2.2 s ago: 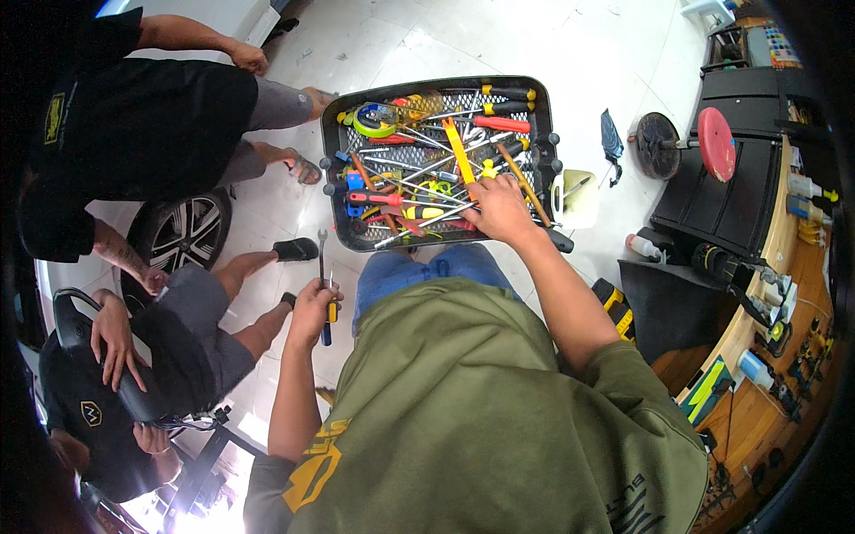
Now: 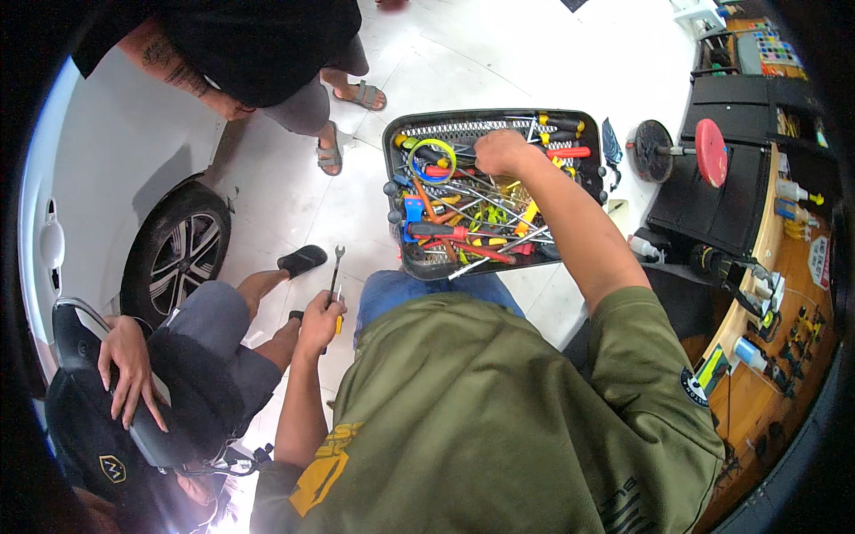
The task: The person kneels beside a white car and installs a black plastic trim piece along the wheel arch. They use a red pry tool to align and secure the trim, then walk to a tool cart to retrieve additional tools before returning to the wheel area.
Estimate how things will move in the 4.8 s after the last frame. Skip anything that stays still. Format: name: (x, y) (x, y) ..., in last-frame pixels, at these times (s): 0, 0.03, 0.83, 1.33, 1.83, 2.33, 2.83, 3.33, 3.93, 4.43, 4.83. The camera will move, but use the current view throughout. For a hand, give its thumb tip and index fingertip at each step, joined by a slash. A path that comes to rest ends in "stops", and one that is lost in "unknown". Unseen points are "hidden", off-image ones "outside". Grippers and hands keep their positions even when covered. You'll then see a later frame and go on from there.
blue-handled metal clip remover: (331, 296) (333, 293) (402, 296) (405, 260) (439, 185) (557, 344) (616, 365) (535, 357) (512, 354) (484, 336) (492, 341)
red-handled metal pry tool: hidden hidden hidden hidden hidden hidden hidden (553, 263) (501, 216) (489, 202) (506, 256)
small yellow-handled screwdriver: (339, 318) (341, 316) (416, 314) (428, 256) hidden hidden hidden hidden hidden hidden hidden
black tiered tool cart: (492, 194) (492, 194) (492, 194) (508, 192) (472, 175) stops
orange plastic trim tool: (528, 216) (528, 216) (518, 181) (501, 179) stops
left hand: (340, 305)/(341, 306) (341, 302)/(342, 303) (423, 300)/(415, 290) (439, 239)/(437, 231) (476, 189)/(463, 190) (596, 336)/(591, 326) (626, 377)/(629, 360) (562, 310)/(558, 319) (470, 205)/(465, 194) (452, 194)/(449, 185) (461, 249)/(454, 237)
right hand: (488, 157)/(487, 155) (491, 157)/(488, 154) (519, 197)/(515, 178) (590, 270)/(588, 257) (563, 368)/(565, 357) (614, 367)/(614, 356) (628, 365)/(624, 360) (557, 332)/(553, 328) (518, 348)/(518, 342) (489, 336)/(489, 327) (493, 345)/(493, 332)

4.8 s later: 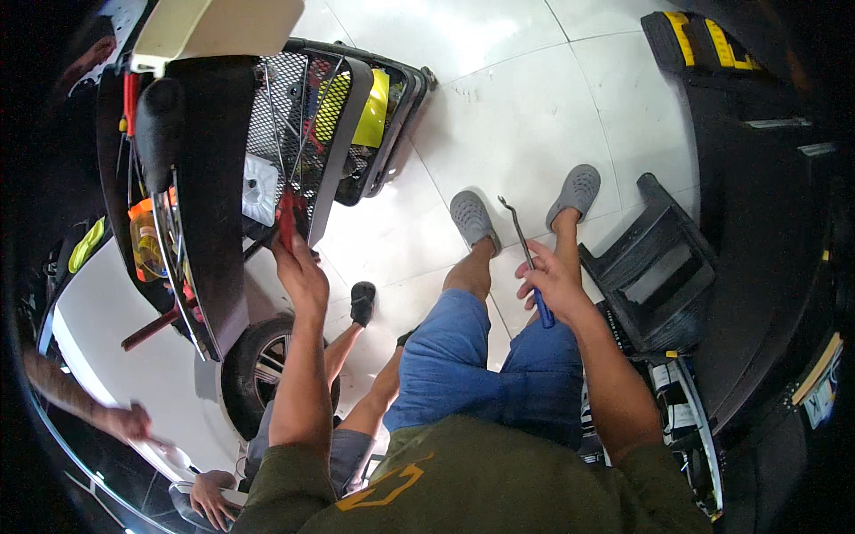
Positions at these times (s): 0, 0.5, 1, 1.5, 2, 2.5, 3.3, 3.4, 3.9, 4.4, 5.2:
blue-handled metal clip remover: (529, 263) (449, 283) (469, 292) (556, 263) (545, 243) (198, 322) (127, 232) stops
red-handled metal pry tool: (286, 207) (395, 346) outside hidden hidden (820, 338) hidden hidden hidden hidden hidden
black tool drawer: (786, 258) (786, 258) (786, 258) (786, 258) (820, 270) stops
left hand: (296, 236)/(291, 228) (421, 350)/(414, 327) (471, 345)/(498, 347) (682, 369)/(662, 349) (654, 374)/(665, 287) (228, 416)/(213, 373) unknown
right hand: (523, 276)/(521, 248) (445, 308)/(445, 272) (475, 409)/(480, 357) (777, 369)/(787, 330) (795, 307)/(805, 262) (784, 278)/(787, 244) unknown

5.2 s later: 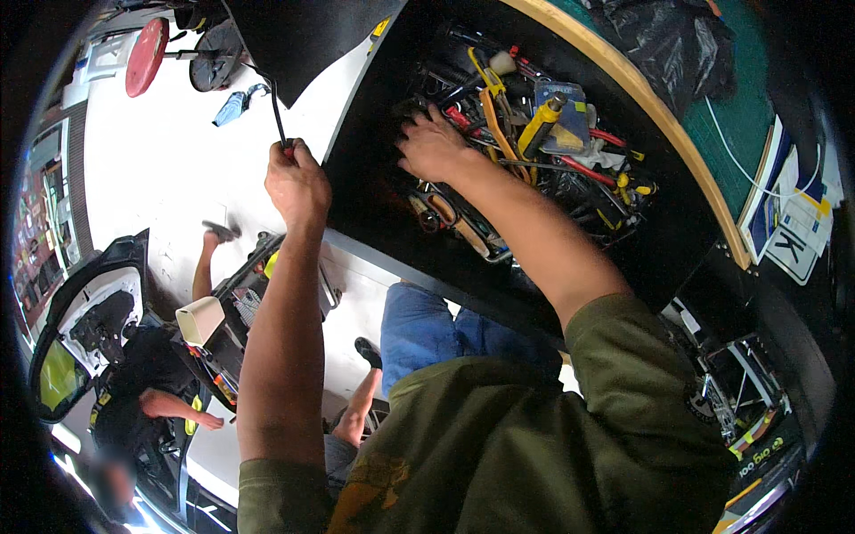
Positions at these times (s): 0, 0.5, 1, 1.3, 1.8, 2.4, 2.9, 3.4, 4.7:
red-handled metal pry tool: (283, 138) (289, 137) (286, 137) (287, 139) (286, 137) (296, 155) (400, 300) (255, 336) (223, 404)
wooden-handled hand tool: hidden (428, 167) (445, 153) (476, 191) (574, 213) hidden hidden hidden hidden
left hand: (300, 142)/(298, 150) (302, 143)/(302, 151) (300, 142)/(299, 151) (300, 143)/(300, 153) (300, 143)/(300, 152) (306, 161)/(296, 152) (393, 324)/(384, 310) (240, 350)/(239, 331) (265, 426)/(265, 418)
right hand: (407, 159)/(405, 142) (454, 220)/(448, 209) (416, 209)/(409, 196) (455, 220)/(471, 216) (555, 258)/(560, 253) (622, 253)/(626, 236) (391, 306)/(385, 283) (218, 314)/(225, 303) (222, 406)/(224, 403)

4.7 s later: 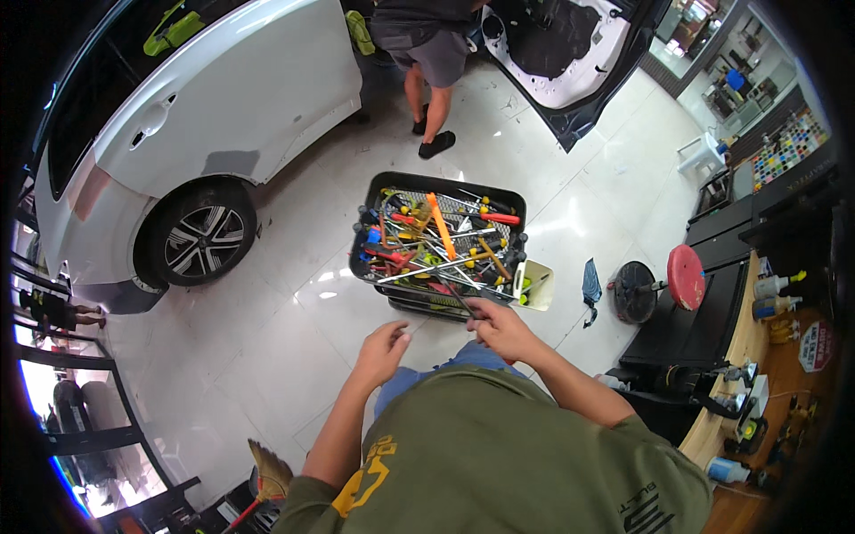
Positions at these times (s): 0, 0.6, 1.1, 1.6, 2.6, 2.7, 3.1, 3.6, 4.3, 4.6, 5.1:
red-handled metal pry tool: (472, 314) (272, 369) (194, 345) (156, 353) (87, 349) (88, 345) (87, 312) (74, 273) (88, 220) (88, 187) (109, 140)
left hand: (409, 339)/(406, 327) (263, 416)/(266, 411) (201, 420)/(203, 420) (231, 454)/(238, 457) (159, 424)/(163, 428) (151, 419)/(154, 422) (96, 379)/(98, 380) (94, 336)/(97, 338) (82, 235)/(84, 236) (87, 220)/(89, 223) (102, 192)/(102, 195)
right hand: (478, 326)/(466, 305) (274, 374)/(264, 363) (197, 347)/(194, 341) (158, 357)/(159, 354) (88, 349)/(90, 348) (88, 347)/(90, 345) (87, 316)/(88, 313) (75, 275)/(77, 272) (87, 221)/(89, 221) (87, 189)/(89, 189) (107, 143)/(110, 142)

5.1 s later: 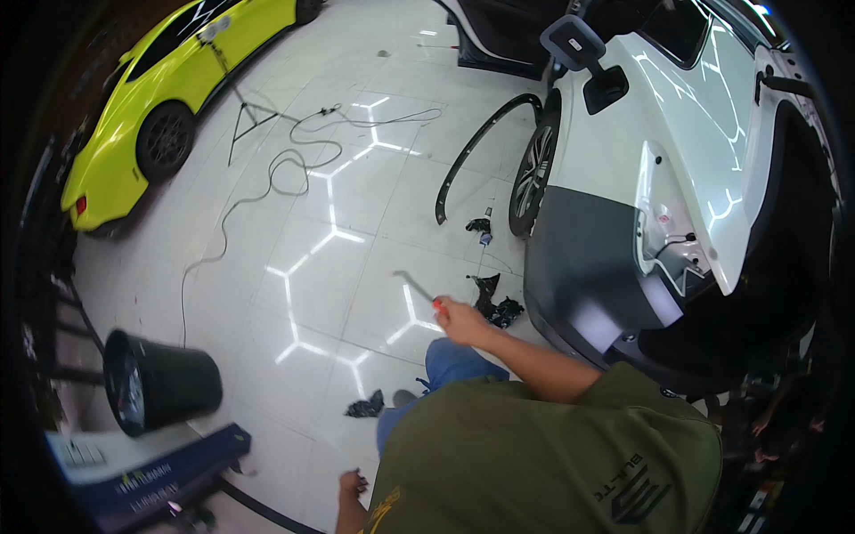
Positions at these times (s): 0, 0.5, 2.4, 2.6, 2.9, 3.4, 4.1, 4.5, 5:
red-handled metal pry tool: (433, 300) (440, 154) (460, 87) (444, 65) (408, 66) (369, 91) (315, 110) (351, 83) (374, 67)
car rear door with black inner panel: (501, 33) (501, 33) hidden outside outside outside outside outside outside
left hand: (362, 468)/(365, 472) (284, 240)/(284, 246) unknown
right hand: (439, 314)/(442, 304) (433, 160)/(440, 165) (453, 84)/(456, 90) (437, 63)/(442, 69) (399, 64)/(402, 70) (362, 87)/(363, 95) (310, 104)/(310, 112) (345, 80)/(347, 87) (368, 63)/(373, 70)

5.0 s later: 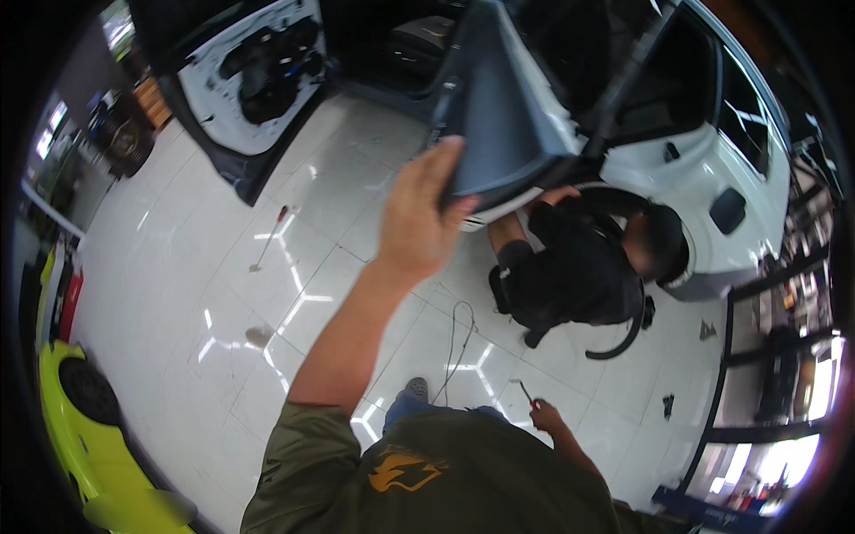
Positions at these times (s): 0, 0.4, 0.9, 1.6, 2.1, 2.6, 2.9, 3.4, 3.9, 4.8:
red-handled metal pry tool: (532, 402) (541, 409) (543, 416) (560, 410) (559, 402) stops
car rear door with black inner panel: (501, 120) (491, 114) (525, 122) (496, 109) (494, 111) (507, 111) (497, 107) (499, 118) (494, 118) (499, 109)
left hand: (471, 195)/(450, 138) (465, 201)/(444, 145) (437, 194)/(398, 145) (358, 180)/(322, 171) (369, 181)/(326, 172) (385, 187)/(339, 167) (374, 183)/(336, 167) (373, 178)/(325, 166) (356, 172)/(320, 168) (366, 184)/(329, 172)
right hand: (533, 411)/(535, 403) (542, 419)/(542, 414) (546, 427)/(545, 423) (561, 418)/(558, 417) (562, 411)/(558, 410) (558, 407)/(555, 403) (559, 408)/(554, 406) (555, 404)/(553, 402) (556, 408)/(553, 407) (561, 405)/(557, 414)

